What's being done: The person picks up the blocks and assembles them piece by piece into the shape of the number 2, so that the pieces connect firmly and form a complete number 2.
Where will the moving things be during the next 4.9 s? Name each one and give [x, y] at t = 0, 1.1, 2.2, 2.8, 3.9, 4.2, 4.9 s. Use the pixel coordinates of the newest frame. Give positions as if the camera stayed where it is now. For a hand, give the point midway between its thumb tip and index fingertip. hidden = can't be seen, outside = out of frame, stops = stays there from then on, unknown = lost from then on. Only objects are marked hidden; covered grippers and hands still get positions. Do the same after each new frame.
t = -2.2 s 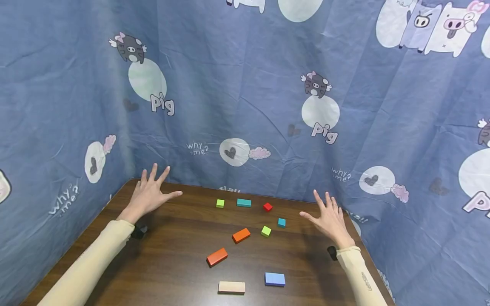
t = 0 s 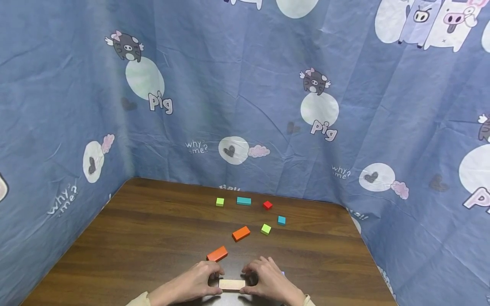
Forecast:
natural wood rectangular block: [232, 285] [233, 283] [236, 274] [237, 266] stops
left hand: [217, 282] [220, 283] [222, 272] [223, 265] stops
right hand: [234, 281] [234, 283] [237, 273] [238, 267] [238, 266] [239, 264] [253, 257]

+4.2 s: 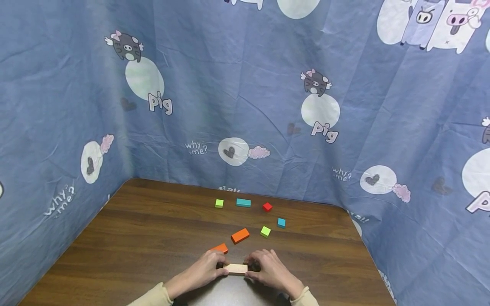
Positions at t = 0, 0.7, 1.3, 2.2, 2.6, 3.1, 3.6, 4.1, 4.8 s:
blue rectangular block: [276, 280] [276, 280] [276, 280] [274, 280] [275, 278] [278, 275] [280, 272] [279, 270] [272, 270]
right hand: [238, 267] [252, 260] [263, 267] [263, 276] [264, 276] [267, 273] [269, 269] [268, 268] [261, 268]

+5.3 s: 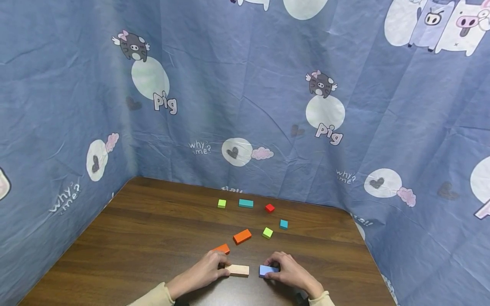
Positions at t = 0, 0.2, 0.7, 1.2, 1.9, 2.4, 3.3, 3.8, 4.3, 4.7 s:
blue rectangular block: [269, 272] [267, 272] [263, 271] [259, 271] stops
left hand: [225, 268] [224, 268] [224, 268] [225, 268] [225, 268] [225, 268] [225, 268] [225, 268] [225, 264] [222, 249]
right hand: [258, 270] [256, 269] [252, 268] [248, 269] [246, 269] [243, 269] stops

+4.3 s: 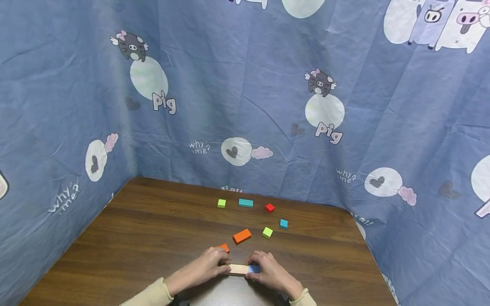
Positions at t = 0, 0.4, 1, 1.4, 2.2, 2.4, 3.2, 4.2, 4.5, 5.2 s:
left hand: [224, 263] [222, 248] [211, 247] [211, 251] [213, 250] [213, 249] [217, 250] [220, 252] stops

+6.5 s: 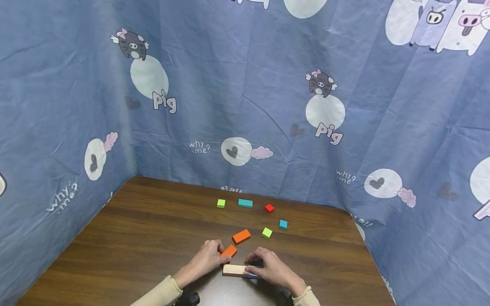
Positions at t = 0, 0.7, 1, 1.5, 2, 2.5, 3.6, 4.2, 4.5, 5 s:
right hand: [239, 263] [250, 247] [253, 242] [252, 231] [246, 227] [241, 228] [239, 235] stops

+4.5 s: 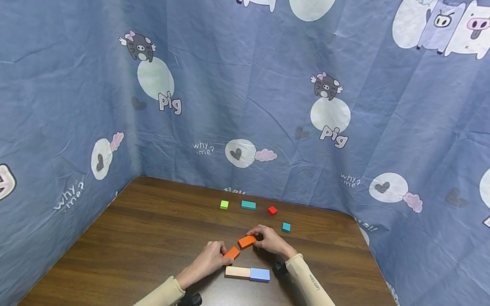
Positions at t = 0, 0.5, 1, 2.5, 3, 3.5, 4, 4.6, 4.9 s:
right hand: [244, 238] [242, 239] [240, 240] [236, 240] [238, 238] [243, 233] [252, 227] [264, 225] [267, 227]

